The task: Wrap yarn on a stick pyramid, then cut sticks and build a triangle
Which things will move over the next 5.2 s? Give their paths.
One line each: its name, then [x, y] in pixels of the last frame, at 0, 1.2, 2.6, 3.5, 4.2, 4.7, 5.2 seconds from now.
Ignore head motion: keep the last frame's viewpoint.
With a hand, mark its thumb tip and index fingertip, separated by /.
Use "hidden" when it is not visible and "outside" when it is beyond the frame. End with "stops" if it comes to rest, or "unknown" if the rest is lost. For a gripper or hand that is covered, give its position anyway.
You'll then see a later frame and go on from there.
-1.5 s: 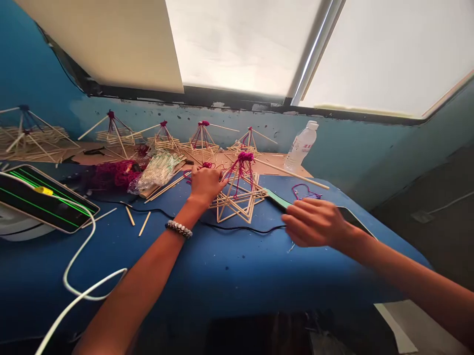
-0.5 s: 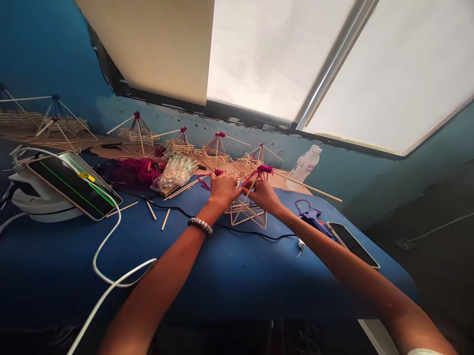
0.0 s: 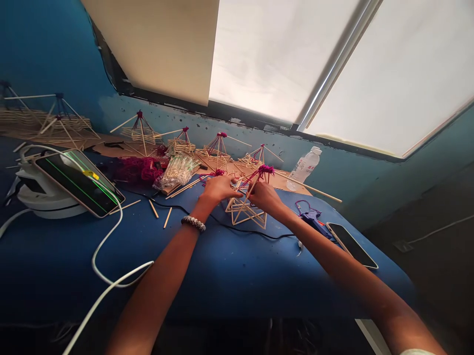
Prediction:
left hand: [242, 196]/[235, 185] [236, 183]/[238, 179] [237, 184]/[239, 181] [237, 186]/[240, 183] [237, 185]/[241, 182] [236, 182]/[242, 181] [239, 181]/[245, 179]

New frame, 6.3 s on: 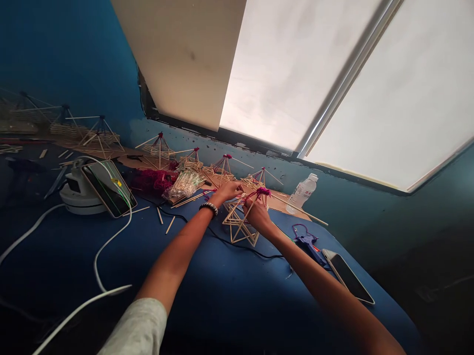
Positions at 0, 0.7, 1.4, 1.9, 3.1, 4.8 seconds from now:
left hand: [242, 194]/[242, 193] [239, 179]/[238, 180] [237, 179]/[237, 178] [234, 177]/[235, 175] [248, 185]/[240, 178] [243, 193]/[240, 193]
right hand: [246, 207]/[244, 208] [291, 205]/[285, 210] [262, 230]/[259, 231] [254, 228]/[252, 233] [245, 185]/[242, 183] [247, 195]/[246, 194]

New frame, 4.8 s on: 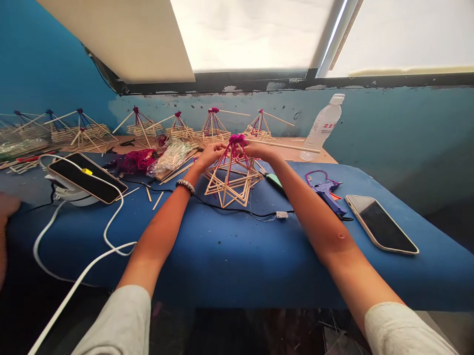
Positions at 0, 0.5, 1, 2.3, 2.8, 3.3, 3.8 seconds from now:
left hand: [229, 152]/[229, 152] [223, 133]/[220, 139] [234, 157]/[232, 165] [223, 193]/[233, 189] [216, 170]/[218, 165] [205, 166]/[211, 161] [208, 173]/[211, 169]
right hand: [234, 152]/[235, 152] [235, 147]/[240, 148] [235, 156]/[237, 155] [235, 160]/[235, 160] [235, 161]/[236, 159] [231, 161]/[234, 161] [231, 161]/[239, 164]

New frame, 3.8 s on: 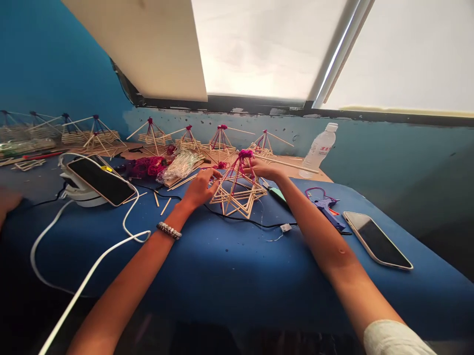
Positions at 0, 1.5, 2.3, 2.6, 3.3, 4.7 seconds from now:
small white thread spool: [285, 228] [285, 228] [285, 228] [285, 228] hidden [303, 272]
left hand: [217, 181]/[220, 178] [226, 172]/[228, 170] [226, 173]/[228, 170] [226, 170]/[229, 170] [227, 181]/[229, 169] [269, 257]/[269, 248]
right hand: [239, 172]/[246, 175] [264, 155]/[263, 157] [268, 157]/[271, 158] unknown

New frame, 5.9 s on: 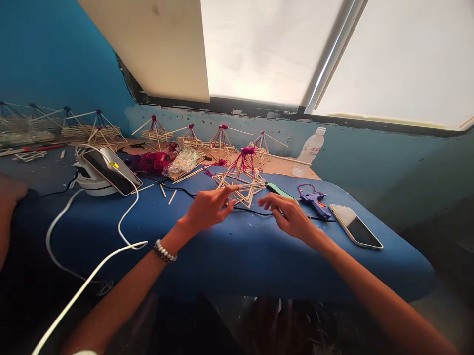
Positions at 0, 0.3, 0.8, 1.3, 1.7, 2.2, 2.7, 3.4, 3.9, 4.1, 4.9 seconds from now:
left hand: [234, 201]/[238, 194] [239, 182]/[240, 170] [234, 182]/[230, 177] [230, 176]/[227, 178] [230, 179]/[227, 183] [222, 166]/[222, 171] [216, 172]/[218, 172] [220, 173]/[215, 176] [226, 188]/[227, 192] [225, 188]/[225, 193] [215, 182]/[216, 172]
right hand: [269, 206]/[260, 209] [229, 180]/[226, 183] [240, 180]/[236, 184] [240, 181]/[234, 181] [235, 186]/[231, 185] [242, 191]/[246, 198] [242, 193]/[245, 199] [242, 193]/[245, 202] [235, 195]/[235, 198] [232, 197]/[228, 197] [236, 198]/[234, 201]

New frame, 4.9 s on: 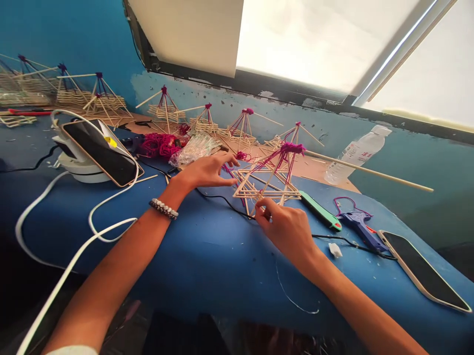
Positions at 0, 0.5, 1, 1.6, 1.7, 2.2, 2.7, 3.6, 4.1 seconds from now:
left hand: [236, 183]/[238, 168] [236, 182]/[242, 174] [235, 184]/[241, 178] [234, 186]/[241, 179] [236, 186]/[241, 179] [245, 179]/[241, 181] [247, 176]/[241, 180] [245, 173]/[242, 176] [245, 169]/[244, 170]
right hand: [263, 208]/[259, 211] [263, 206]/[260, 211] [256, 205]/[255, 210] [259, 204]/[257, 210] [259, 204]/[256, 208] [255, 203]/[250, 205] [258, 205]/[252, 209] [251, 204]/[250, 205] [261, 201]/[254, 197]

